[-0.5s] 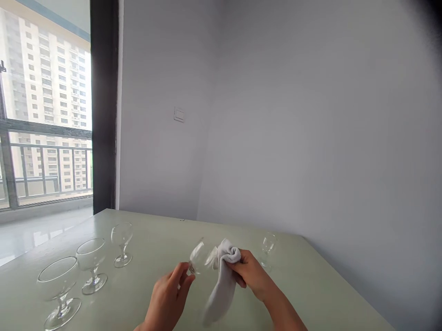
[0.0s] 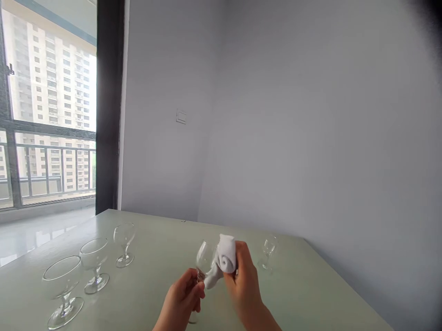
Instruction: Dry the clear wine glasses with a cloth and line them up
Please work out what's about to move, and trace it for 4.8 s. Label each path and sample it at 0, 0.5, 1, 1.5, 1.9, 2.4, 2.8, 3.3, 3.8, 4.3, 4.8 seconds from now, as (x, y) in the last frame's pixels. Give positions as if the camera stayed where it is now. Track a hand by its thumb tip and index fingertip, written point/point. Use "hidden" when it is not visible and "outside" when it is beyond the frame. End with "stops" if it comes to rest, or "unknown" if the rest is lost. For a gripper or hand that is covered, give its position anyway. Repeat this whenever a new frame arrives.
white cloth: (224, 257) (190, 294) (217, 252) (209, 258) (212, 260) (189, 296) (207, 284) (201, 306) (198, 293) (190, 297) (196, 288)
clear wine glass: (203, 264) (202, 267) (201, 271) (198, 271) (196, 263) (197, 258) (187, 258) (186, 264) (179, 256) (161, 247) (175, 257)
right hand: (229, 263)/(224, 254) (197, 301)/(190, 304) (220, 261)/(215, 249) (220, 261)/(215, 263) (215, 267)/(213, 271) (196, 301)/(182, 302) (207, 273)/(201, 273) (194, 289)/(197, 304) (206, 286)/(202, 289) (196, 295)/(193, 295) (196, 292)/(188, 282)

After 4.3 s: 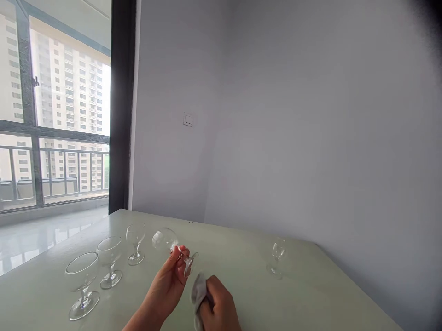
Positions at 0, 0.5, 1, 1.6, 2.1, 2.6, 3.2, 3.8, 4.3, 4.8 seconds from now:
white cloth: (200, 296) (206, 287) (213, 289) (172, 309) (172, 309) (172, 309) (172, 309) (172, 309) (172, 309) (183, 301)
clear wine glass: (171, 246) (186, 255) (185, 256) (180, 249) (232, 265) (309, 263) (293, 255) (293, 260) stops
clear wine glass: (135, 243) (135, 243) (135, 243) (135, 243) (135, 243) (135, 243) (135, 243) (135, 243) (158, 241) (178, 240)
left hand: (181, 250)/(181, 251) (194, 261)/(198, 264) (194, 261)/(197, 265) (199, 260)/(199, 258) (215, 288)/(213, 273) (206, 293)/(211, 288) (205, 291)/(210, 287) unknown
right hand: (205, 295)/(201, 294) (205, 292)/(197, 281) (216, 281)/(213, 275) (209, 292)/(205, 283) (228, 286)/(224, 290) (298, 274)/(301, 287) (291, 270)/(291, 276) unknown

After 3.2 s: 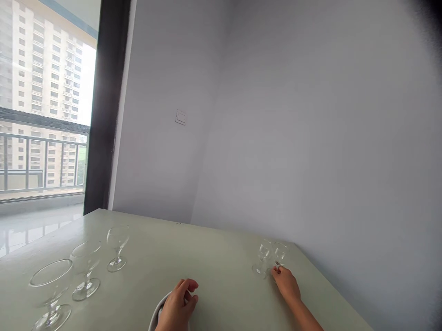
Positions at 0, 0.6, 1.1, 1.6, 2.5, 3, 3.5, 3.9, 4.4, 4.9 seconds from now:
white cloth: (158, 313) (158, 313) (158, 313) (174, 306) (211, 291) (214, 297) (193, 289) (203, 297) (211, 296) (211, 293)
clear wine glass: (117, 247) (117, 247) (144, 245) (166, 244) (195, 285) (198, 267) (183, 271) (197, 278) (199, 281) (200, 273)

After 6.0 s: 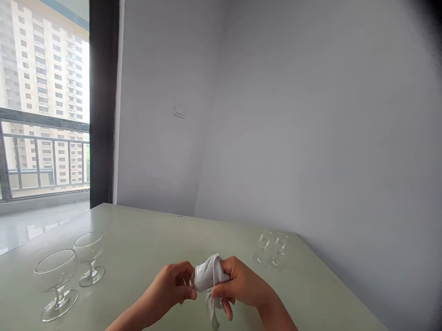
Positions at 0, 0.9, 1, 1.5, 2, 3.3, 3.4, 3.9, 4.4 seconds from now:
white cloth: (211, 280) (225, 298) (224, 305) (221, 272) (195, 270) (192, 279) (190, 279) (197, 277) (184, 290)
clear wine glass: (202, 277) (200, 315) (202, 323) (213, 270) (184, 246) (183, 255) (183, 251) (180, 254) (174, 249)
left hand: (196, 294)/(192, 288) (191, 314)/outside (194, 315)/outside (209, 286)/(207, 290) (181, 262)/(179, 267) (187, 258)/(184, 255) (188, 258)/(187, 256) (188, 259)/(183, 258) (182, 254)/(176, 253)
right hand: (210, 294)/(210, 292) (231, 292)/(208, 289) (223, 295)/(204, 289) (220, 249)/(220, 255) (202, 260)/(196, 264) (187, 268)/(180, 278) (184, 272)/(179, 287) (189, 290)/(185, 299) (185, 302)/(183, 309)

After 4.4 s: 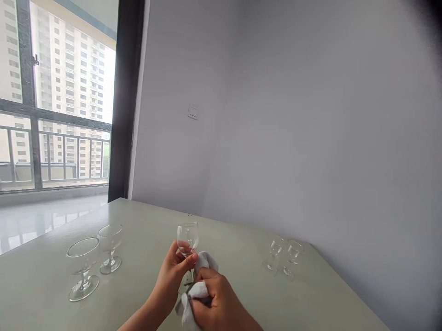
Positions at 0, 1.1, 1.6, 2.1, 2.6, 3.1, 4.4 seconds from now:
white cloth: (198, 287) (196, 292) (197, 296) (202, 287) (207, 278) (175, 300) (175, 294)
clear wine glass: (188, 246) (182, 241) (173, 244) (167, 238) (178, 244) (171, 238) (322, 271)
left hand: (196, 251)/(189, 250) (186, 245)/(193, 243) (191, 253)/(189, 247) (176, 240)/(176, 236) (190, 250)/(188, 246) (188, 244)/(182, 240) (211, 299)/(215, 297)
right hand: (198, 299)/(197, 305) (201, 274)/(198, 275) (207, 267)/(188, 275) unknown

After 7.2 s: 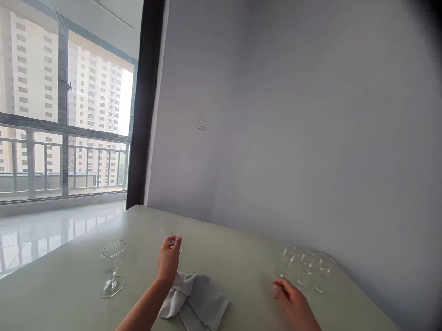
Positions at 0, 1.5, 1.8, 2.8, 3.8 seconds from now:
white cloth: (195, 300) (242, 276) (222, 283) (220, 296) (221, 293)
wide clear wine glass: (171, 234) (203, 256) (205, 257) (216, 275) (225, 270)
left hand: (180, 236)/(178, 240) (198, 257)/(198, 255) (199, 260)/(199, 266) (204, 272)/(207, 280) (208, 270)/(214, 271)
right hand: (275, 285)/(274, 290) (238, 249)/(240, 251) (217, 258)/(211, 259) (229, 303)/(218, 283) (224, 286)/(220, 278)

